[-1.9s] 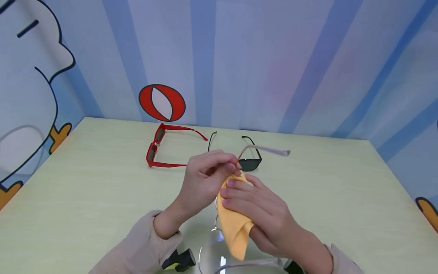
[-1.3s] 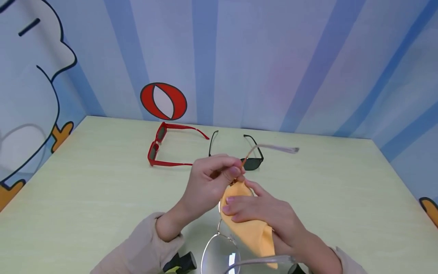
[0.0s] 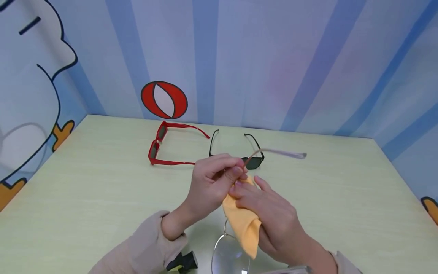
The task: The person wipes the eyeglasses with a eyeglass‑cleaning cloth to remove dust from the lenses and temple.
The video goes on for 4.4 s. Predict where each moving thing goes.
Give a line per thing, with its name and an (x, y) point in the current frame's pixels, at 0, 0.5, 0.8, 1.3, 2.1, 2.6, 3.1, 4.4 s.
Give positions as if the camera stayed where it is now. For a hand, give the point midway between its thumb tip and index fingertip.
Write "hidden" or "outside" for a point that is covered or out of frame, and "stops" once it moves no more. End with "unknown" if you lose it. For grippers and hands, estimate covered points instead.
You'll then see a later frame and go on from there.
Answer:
gold wire-rimmed eyeglasses: (227, 227) (224, 214) (226, 221) (227, 225) (224, 218) (223, 220) (222, 221) (219, 205)
orange cleaning cloth: (242, 217) (247, 213) (246, 211) (247, 214) (236, 206) (244, 209) (239, 212) hidden
left hand: (243, 168) (238, 160) (242, 163) (242, 167) (238, 159) (239, 159) (235, 159) (227, 149)
right hand: (238, 201) (241, 197) (237, 202) (242, 199) (235, 189) (236, 198) (234, 198) unknown

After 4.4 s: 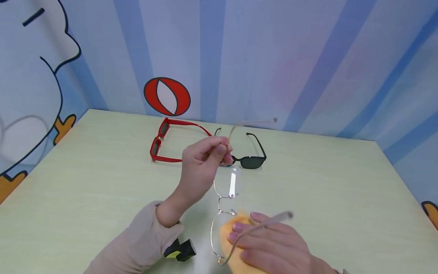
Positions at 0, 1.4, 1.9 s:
gold wire-rimmed eyeglasses: (221, 204) (225, 204) (221, 193)
orange cleaning cloth: hidden (242, 247) (254, 235)
left hand: (230, 148) (232, 147) (223, 141)

